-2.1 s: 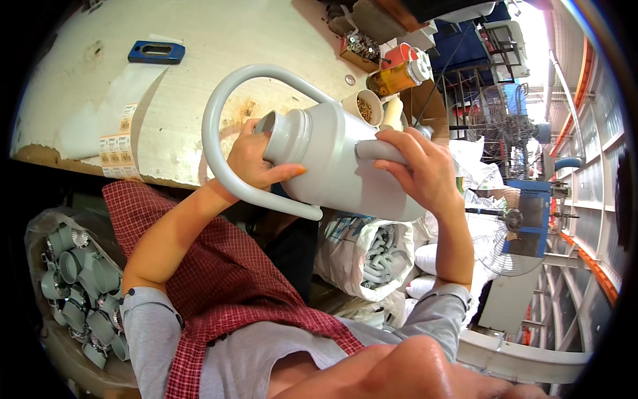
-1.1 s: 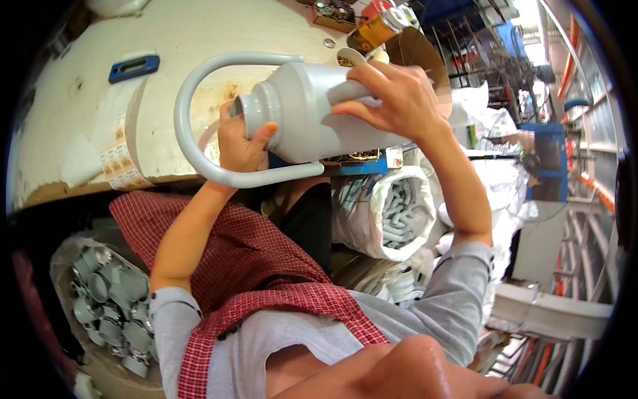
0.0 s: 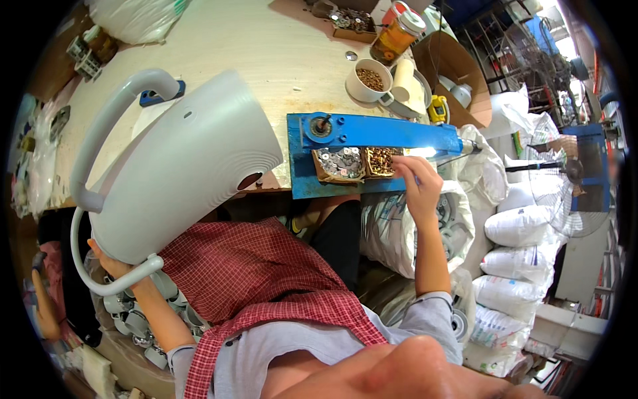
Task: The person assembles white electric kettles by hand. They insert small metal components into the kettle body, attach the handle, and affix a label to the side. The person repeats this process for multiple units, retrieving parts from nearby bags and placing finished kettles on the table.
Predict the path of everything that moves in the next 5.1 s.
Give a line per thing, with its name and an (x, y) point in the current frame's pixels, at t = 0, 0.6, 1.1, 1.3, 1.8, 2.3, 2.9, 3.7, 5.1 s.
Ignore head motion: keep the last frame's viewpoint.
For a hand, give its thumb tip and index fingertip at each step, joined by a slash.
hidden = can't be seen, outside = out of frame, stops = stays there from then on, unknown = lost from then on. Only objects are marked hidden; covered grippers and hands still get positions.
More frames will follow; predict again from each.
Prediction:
white plastic kettle with handles: (184, 165) (209, 174) (205, 179) (196, 179) (209, 174) (222, 177) (269, 145) (260, 153) (175, 155)
small brass rivet: (393, 160) (324, 119) (333, 115) (333, 115) (333, 115) (333, 115) (333, 115) hidden hidden
small metal washer: hidden hidden hidden hidden (354, 154) (337, 114) hidden hidden hidden
left hand: (92, 242)/(102, 218) (103, 244)/(114, 222) (100, 249)/(110, 225) (99, 251)/(108, 227) (106, 242)/(118, 220) (110, 237)/(126, 214) (137, 173)/(163, 159) (145, 167)/(164, 162) (180, 169)/(195, 159)
right hand: (400, 161)/(399, 159) (330, 116)/(333, 116) (345, 152)/(346, 138) (339, 169)/(330, 161) (366, 165)/(359, 156) (347, 118)/(343, 104) (371, 157)/(382, 149) (339, 110)/(331, 80) (462, 314)/(470, 315)

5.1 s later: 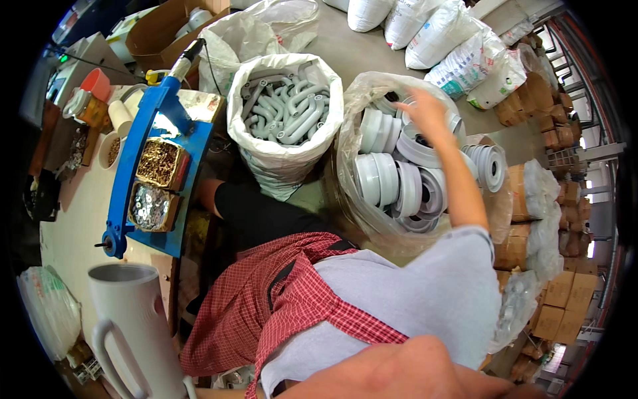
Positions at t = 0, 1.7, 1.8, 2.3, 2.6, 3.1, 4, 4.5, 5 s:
white plastic kettle with handles: (135, 329) (250, 355) (246, 358) (259, 384) (245, 363) (239, 315) (233, 316) outside outside
round white kettle base: hidden (190, 254) (179, 260) (251, 305) (262, 282) (297, 256) (294, 257) (215, 339) (161, 391)
small printed label: hidden hidden hidden hidden (130, 323) (262, 324) (264, 329) (205, 378) hidden
left hand: (142, 330)/(143, 316) outside outside outside outside (191, 393)/(194, 384) (193, 391)/(190, 382) outside unknown
right hand: (395, 105)/(405, 95) (172, 332)/(180, 320) (172, 338)/(174, 324) (131, 326)/(118, 317) (128, 324)/(125, 323) (248, 327)/(228, 331) (293, 315)/(260, 335) (200, 309)/(172, 310) (154, 290)/(144, 286)

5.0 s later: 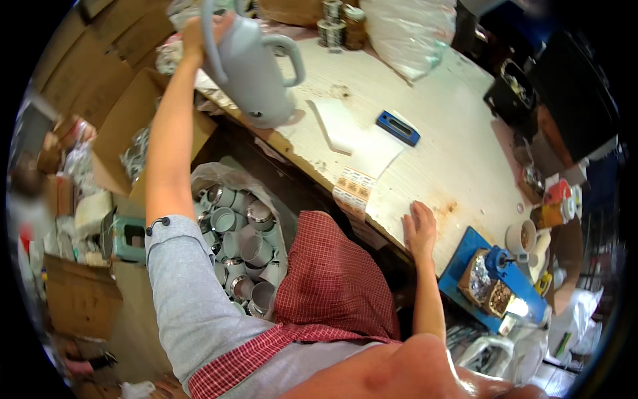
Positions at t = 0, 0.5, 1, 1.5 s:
strip of label paper: (363, 172) (363, 172) (367, 172) (371, 214)
flat blue tool: (398, 128) (390, 125) (421, 139) (441, 167)
left hand: (227, 16)/(214, 23) (227, 14)/(219, 7) (368, 173)/(376, 164) (366, 230)/(372, 191)
right hand: (406, 217)/(413, 205) (399, 144)/(403, 129) (422, 151)/(429, 137) (387, 219)/(388, 207)

